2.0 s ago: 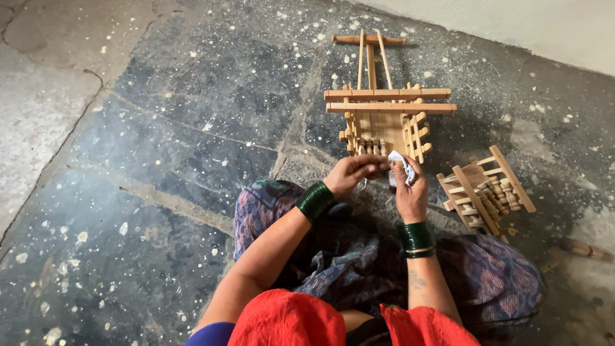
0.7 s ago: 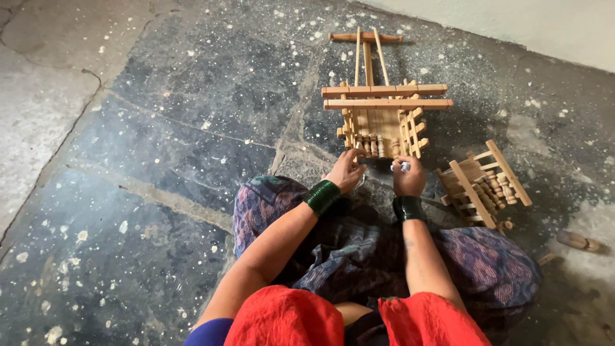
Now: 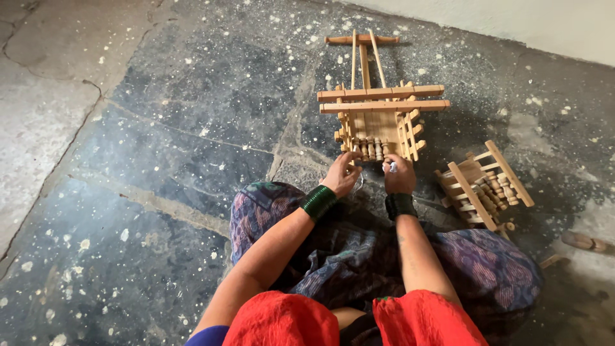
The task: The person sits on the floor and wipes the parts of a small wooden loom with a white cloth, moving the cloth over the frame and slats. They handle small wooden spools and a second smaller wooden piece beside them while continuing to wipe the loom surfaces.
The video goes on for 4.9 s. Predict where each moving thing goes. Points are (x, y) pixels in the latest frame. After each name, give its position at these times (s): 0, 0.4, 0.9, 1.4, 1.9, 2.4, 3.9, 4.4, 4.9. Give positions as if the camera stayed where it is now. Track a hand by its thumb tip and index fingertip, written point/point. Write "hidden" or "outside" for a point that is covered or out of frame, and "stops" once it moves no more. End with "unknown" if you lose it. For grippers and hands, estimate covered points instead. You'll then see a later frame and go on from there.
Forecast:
white cloth: (392, 167) (399, 177) (501, 169) (477, 191) (471, 175) (390, 170) (374, 150) (373, 154) (379, 153)
small turned wooden spool: hidden hidden hidden hidden (462, 164) (378, 162) (362, 149) stops
left hand: (359, 169)/(360, 154) (355, 167)/(358, 153) (347, 166)/(349, 153) (348, 168)/(352, 157) (360, 167)/(364, 160) (368, 159)/(377, 151) (359, 156)/(363, 138) (357, 157)/(361, 134) (356, 156)/(358, 133)
right hand: (381, 158)/(387, 148) (390, 164)/(397, 156) (488, 156)/(496, 156) (469, 191)/(469, 177) (460, 166)/(471, 156) (385, 165)/(382, 151) (371, 155)/(371, 141) (369, 156)/(368, 146) (378, 153)/(384, 138)

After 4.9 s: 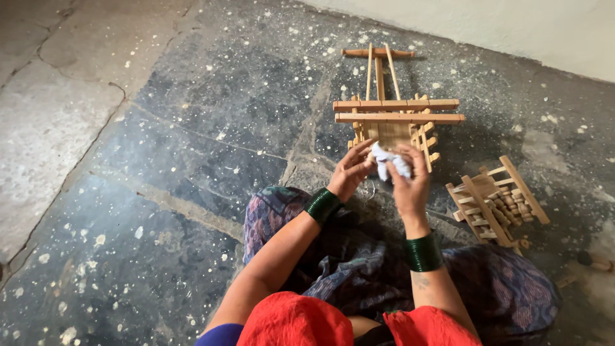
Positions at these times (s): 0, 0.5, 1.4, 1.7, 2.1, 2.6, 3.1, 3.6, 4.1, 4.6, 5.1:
white cloth: (391, 163) (388, 161) (369, 171) (391, 167) (373, 163) (379, 165) (369, 184) (393, 179) (405, 179) (394, 181) (396, 178)
small turned wooden spool: (371, 157) (370, 166) (366, 163) (364, 170) (357, 170) (357, 168) (364, 156) (382, 173) (386, 169) (384, 171) (387, 166)
left hand: (367, 166)/(370, 144) (370, 164)/(373, 165) (357, 151)/(370, 163) (347, 149)/(367, 160) (342, 145)/(362, 158) (341, 144)/(361, 155) (358, 152)/(364, 143) (379, 180)/(387, 148) (384, 185)/(388, 151) (375, 167)/(390, 156) (377, 167)/(387, 156)
right hand: (390, 164)/(397, 149) (389, 159)/(395, 151) (367, 181)/(374, 171) (390, 168)/(394, 161) (374, 168)/(375, 158) (380, 168)/(385, 158) (367, 182)/(372, 172) (393, 180)/(395, 167) (405, 179)/(408, 166) (400, 181)/(396, 169) (400, 180)/(399, 166)

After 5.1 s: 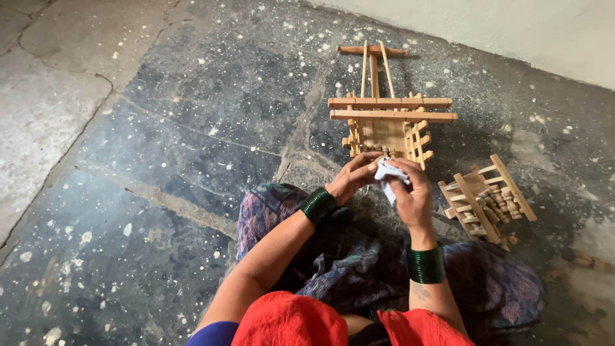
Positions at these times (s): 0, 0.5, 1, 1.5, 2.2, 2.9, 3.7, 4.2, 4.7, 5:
white cloth: (390, 176) (383, 178) (396, 172) (390, 168) (397, 168) (395, 166) (403, 192) (404, 189) (405, 186) (398, 181)
small turned wooden spool: (381, 163) (375, 166) (383, 171) (377, 176) (376, 162) (374, 164) (368, 163) (376, 180) (409, 164) (402, 160)
left hand: (371, 164)/(381, 154) (366, 160)/(380, 154) (375, 170)/(383, 158) (376, 184)/(386, 152) (365, 159)/(383, 159) (365, 166)/(377, 155) (364, 157)/(370, 150) (362, 154)/(375, 175) (373, 173)/(368, 157) (369, 175)/(365, 155)
right hand: (394, 178)/(393, 163) (386, 179)/(386, 165) (396, 173)/(396, 161) (395, 172)/(394, 161) (399, 168)/(399, 156) (392, 171)/(390, 157) (388, 185)/(400, 179) (375, 189)/(383, 169) (406, 168)/(418, 161) (395, 160)/(408, 155)

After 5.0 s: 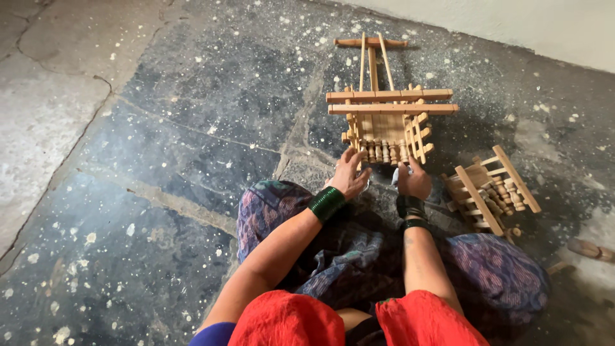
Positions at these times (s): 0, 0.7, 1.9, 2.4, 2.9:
white cloth: (400, 175) (392, 182) (383, 176) (395, 172) hidden
left hand: (371, 169)/(366, 149) (370, 174)/(362, 143) (371, 180)/(362, 148) (367, 182)/(360, 148) (366, 182)/(358, 149)
right hand: (396, 154)/(409, 147) (392, 164)/(409, 151) (383, 164)/(382, 160) (391, 163)/(390, 160) (374, 145)/(367, 125)

